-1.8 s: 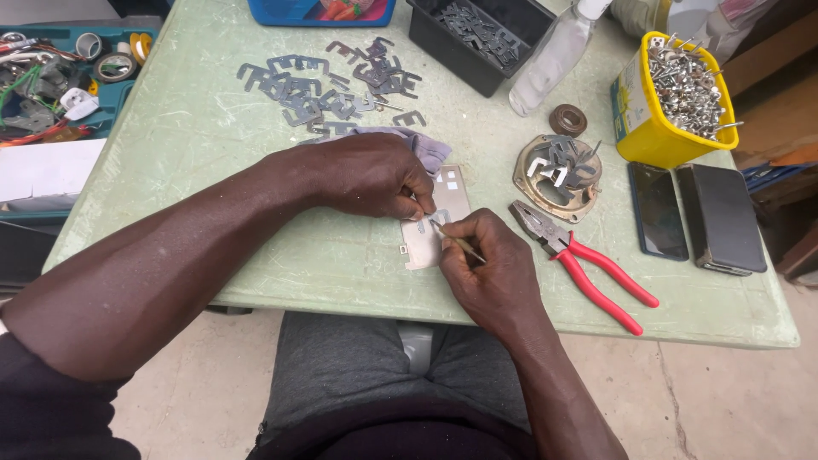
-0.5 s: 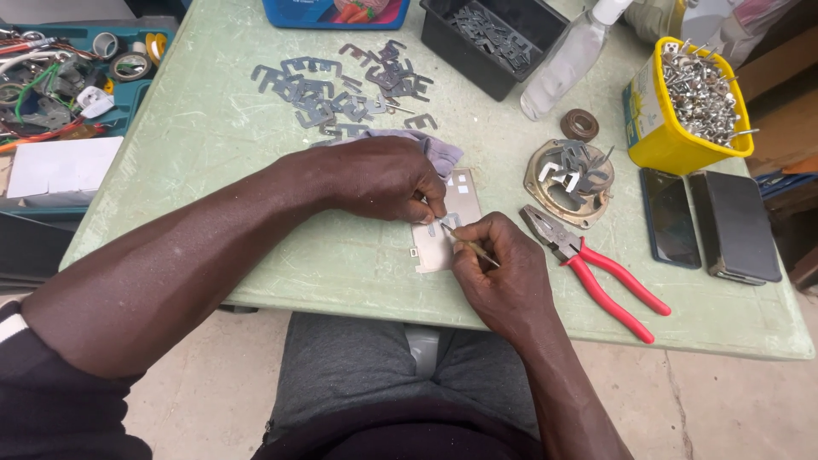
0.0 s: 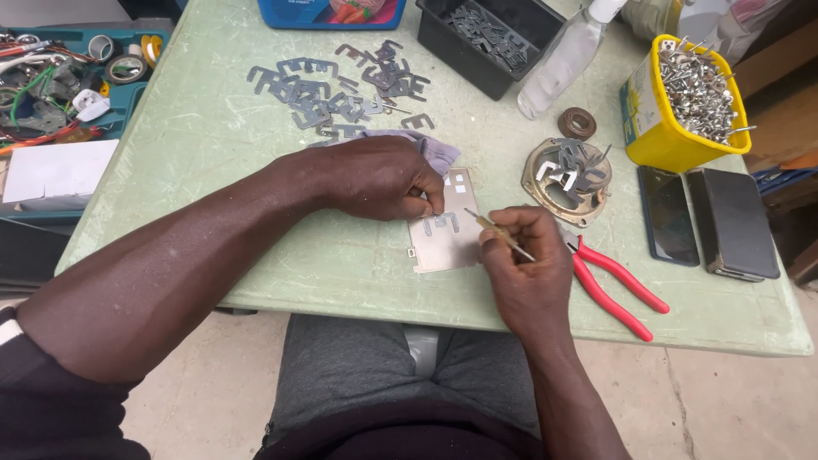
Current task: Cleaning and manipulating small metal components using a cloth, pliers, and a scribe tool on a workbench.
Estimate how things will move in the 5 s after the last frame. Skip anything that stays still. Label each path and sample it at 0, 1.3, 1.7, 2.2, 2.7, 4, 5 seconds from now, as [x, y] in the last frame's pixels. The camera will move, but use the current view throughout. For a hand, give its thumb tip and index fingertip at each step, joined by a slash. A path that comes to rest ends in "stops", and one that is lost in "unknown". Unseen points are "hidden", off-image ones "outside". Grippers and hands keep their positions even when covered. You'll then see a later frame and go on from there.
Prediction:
thin metal scribe tool: [500, 235] [478, 258] [468, 261] [468, 263] [468, 261] [466, 252] [461, 238]
E-shaped gray metal lamination: [440, 221] [426, 230] [429, 231] [428, 228] stops
left hand: [428, 211]/[437, 216] [416, 247]/[409, 244] [422, 235]/[423, 227] [424, 239]/[419, 224] [427, 239]/[422, 227] stops
right hand: [489, 233]/[496, 215] [467, 254]/[463, 245] [460, 256]/[456, 249] [460, 257]/[456, 252] [461, 257]/[456, 254] [456, 247]/[451, 248] [451, 229]/[448, 226]

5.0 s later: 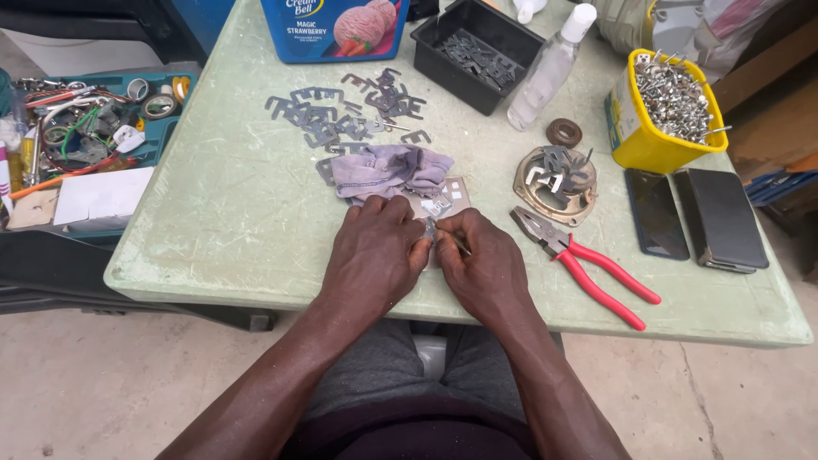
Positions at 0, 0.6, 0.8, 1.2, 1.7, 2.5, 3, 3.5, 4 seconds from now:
thin metal scribe tool: [455, 240] [458, 243] [457, 240] [468, 259] [467, 258] [462, 251] [458, 239] [459, 241] [457, 233]
right hand: [446, 232]/[443, 230] [448, 236]/[445, 237] [447, 233]/[444, 232] [461, 258]/[458, 251] [461, 255]/[455, 249] [455, 249]/[452, 247] [452, 240]/[450, 239] [453, 242]/[450, 241] [451, 233]/[445, 231]

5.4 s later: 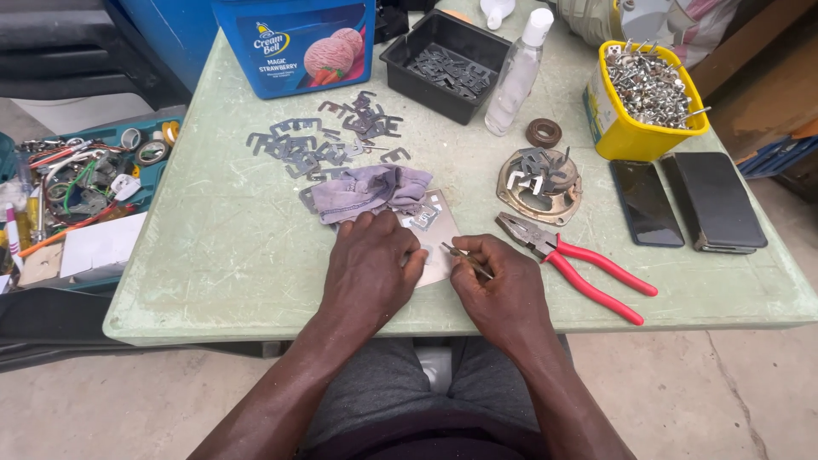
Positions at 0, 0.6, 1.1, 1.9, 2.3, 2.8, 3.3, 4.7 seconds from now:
thin metal scribe tool: [468, 261] [459, 267] [452, 268] [451, 265] [451, 260] [452, 257] [451, 257] [452, 269]
right hand: [462, 260]/[455, 241] [452, 267]/[445, 254] [446, 265]/[442, 257] [448, 262]/[440, 256] [445, 256]/[438, 248] [445, 255]/[439, 246] [448, 256]/[438, 251] [449, 266]/[443, 257]

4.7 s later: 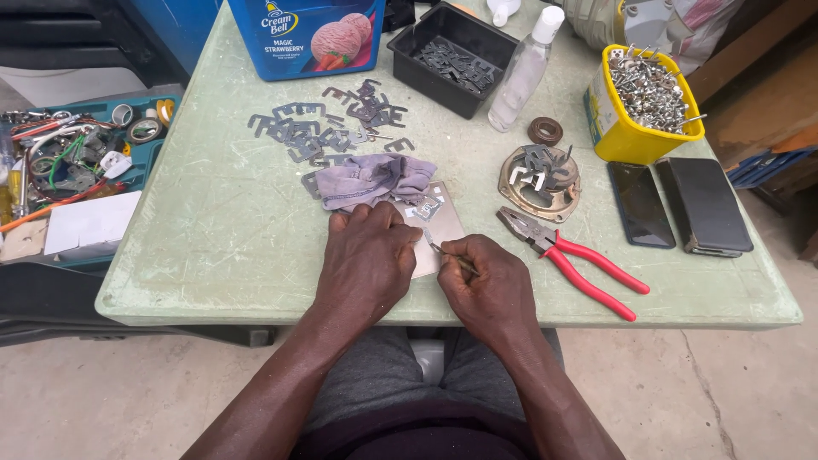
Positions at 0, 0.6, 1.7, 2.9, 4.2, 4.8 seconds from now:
left hand: [408, 247]/[418, 240] [410, 245]/[419, 239] [411, 244]/[419, 240] [410, 245]/[416, 247] [409, 244]/[412, 252] [409, 243]/[409, 255]

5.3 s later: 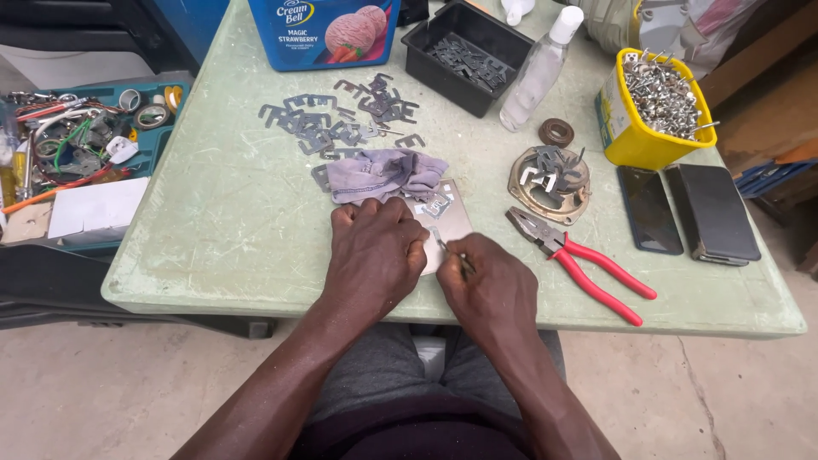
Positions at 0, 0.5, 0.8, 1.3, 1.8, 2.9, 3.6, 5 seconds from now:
thin metal scribe tool: [456, 257] [455, 250] [455, 249] [459, 258] [456, 250] [458, 258] [460, 258] [474, 234]
left hand: [416, 239]/[418, 251] [418, 239]/[419, 251] [418, 239]/[419, 250] [418, 238]/[417, 250] [419, 240]/[417, 253] [418, 241]/[419, 252] [412, 239]/[423, 230] [413, 237]/[427, 234]
right hand: [454, 258]/[450, 252] [449, 249]/[446, 245] [450, 245]/[446, 242] [453, 257]/[450, 252] [451, 248]/[446, 245] [455, 255]/[452, 249] [456, 254]/[450, 247] [468, 239]/[470, 226]

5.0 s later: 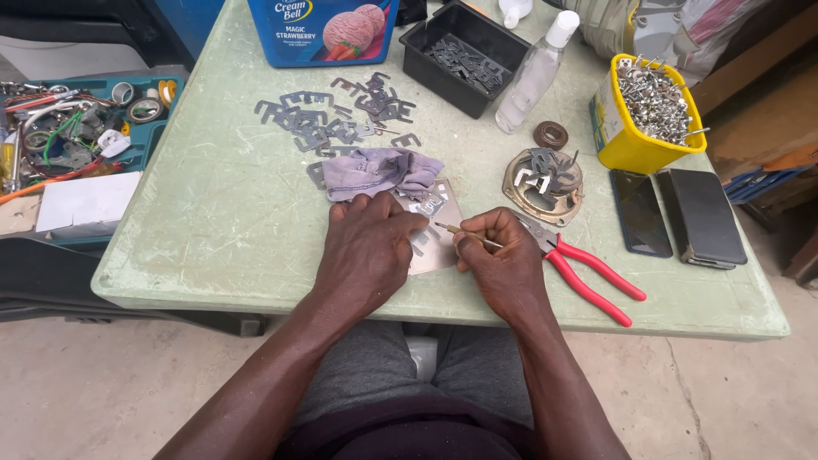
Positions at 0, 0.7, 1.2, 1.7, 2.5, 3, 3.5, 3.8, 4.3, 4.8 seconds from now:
thin metal scribe tool: [468, 235] [456, 256] [452, 253] [452, 252] [452, 256] [469, 241] [466, 257] [456, 262] stops
E-shaped gray metal lamination: [419, 240] [423, 240] [424, 240] [425, 239] [426, 241] [427, 244] [411, 253] [433, 240] stops
left hand: [407, 236]/[421, 234] [420, 242]/[417, 235] [421, 242]/[415, 245] [420, 242]/[415, 245] [422, 243]/[416, 246] [412, 243]/[422, 232] [423, 248]/[417, 253] [421, 246]/[423, 251] [421, 247]/[424, 254] [424, 245]/[425, 258]
right hand: [462, 240]/[464, 227] [448, 252]/[445, 241] [446, 250]/[443, 242] [448, 250]/[443, 243] [447, 252]/[441, 245] [472, 243]/[465, 219] [460, 255]/[458, 244] [451, 261]/[448, 255] [457, 258]/[449, 255] [456, 256]/[451, 254]

